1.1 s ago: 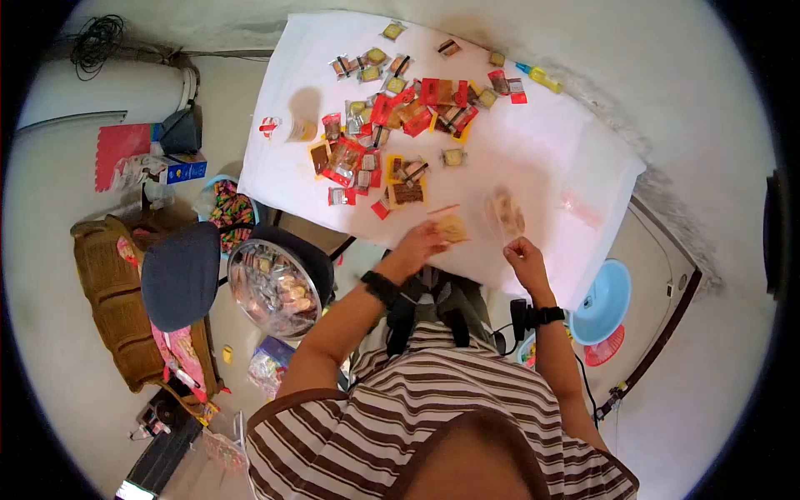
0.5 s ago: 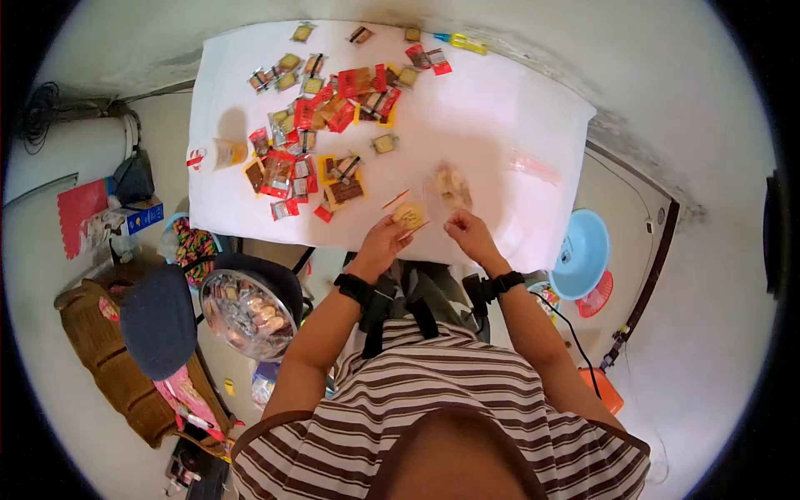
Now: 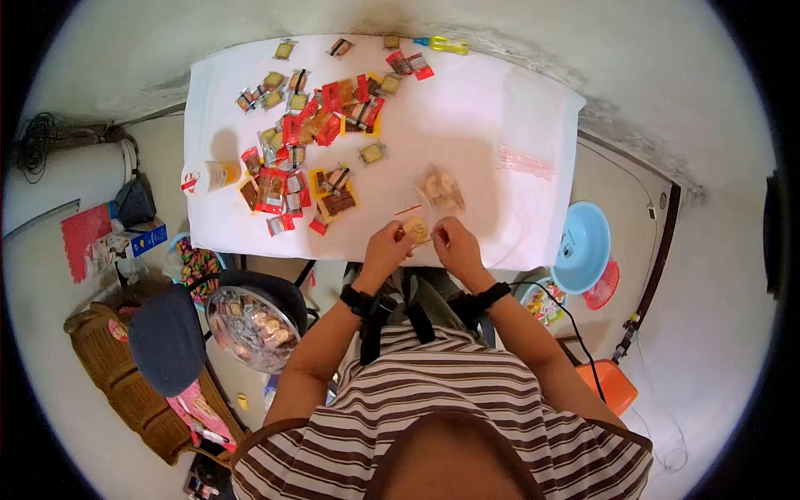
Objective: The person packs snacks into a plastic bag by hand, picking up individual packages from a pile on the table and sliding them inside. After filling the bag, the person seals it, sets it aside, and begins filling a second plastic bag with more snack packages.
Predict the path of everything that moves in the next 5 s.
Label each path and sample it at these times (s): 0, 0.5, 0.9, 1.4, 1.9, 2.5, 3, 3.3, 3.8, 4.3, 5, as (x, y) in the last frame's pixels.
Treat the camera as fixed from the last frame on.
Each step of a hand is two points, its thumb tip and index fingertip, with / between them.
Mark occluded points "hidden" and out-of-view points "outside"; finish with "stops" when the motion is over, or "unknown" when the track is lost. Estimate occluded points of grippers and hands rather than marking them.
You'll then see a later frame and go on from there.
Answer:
large clear zip bag of snacks: (439, 197) (445, 201) (447, 197) (446, 196) (468, 198) (491, 313) (532, 403) outside hidden hidden hidden
left hand: (412, 232)/(409, 225) (427, 233)/(421, 222) (448, 216)/(438, 220) (443, 224)/(435, 228) (435, 198)/(441, 189) (492, 296)/(492, 284) (489, 490)/(532, 466) unknown
right hand: (435, 230)/(440, 226) (452, 230)/(456, 227) (455, 230)/(458, 226) (471, 224)/(469, 218) (506, 197)/(503, 190) (572, 256)/(573, 228) (630, 322)/(646, 317) unknown

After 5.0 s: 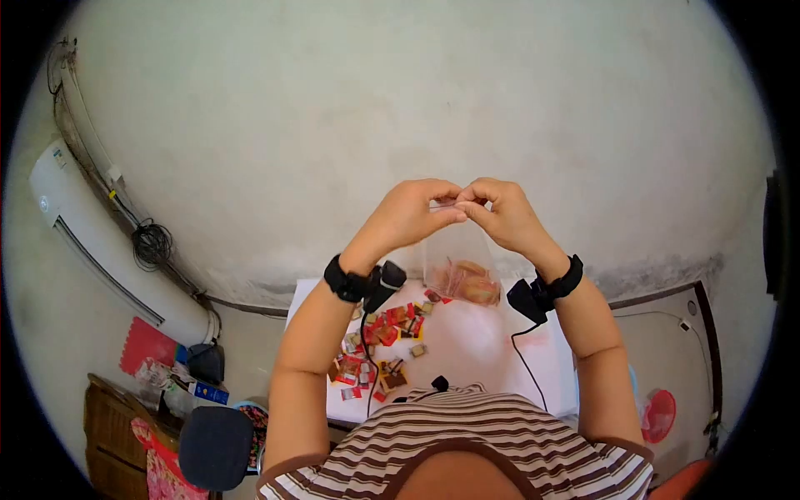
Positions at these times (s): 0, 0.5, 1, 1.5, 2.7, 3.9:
large clear zip bag of snacks: (460, 256) (470, 260) (475, 306) (465, 358) (335, 432) hidden
left hand: (459, 208)/(460, 187) (429, 235)/(426, 235) (448, 306)/(449, 307) (441, 362)/(440, 361) (331, 434)/(335, 433) (293, 490)/(290, 479)
right hand: (461, 201)/(466, 203) (500, 220)/(502, 224) (499, 308)/(501, 308) (486, 370)/(486, 374) (473, 379)/(473, 380) (440, 410)/(443, 412)

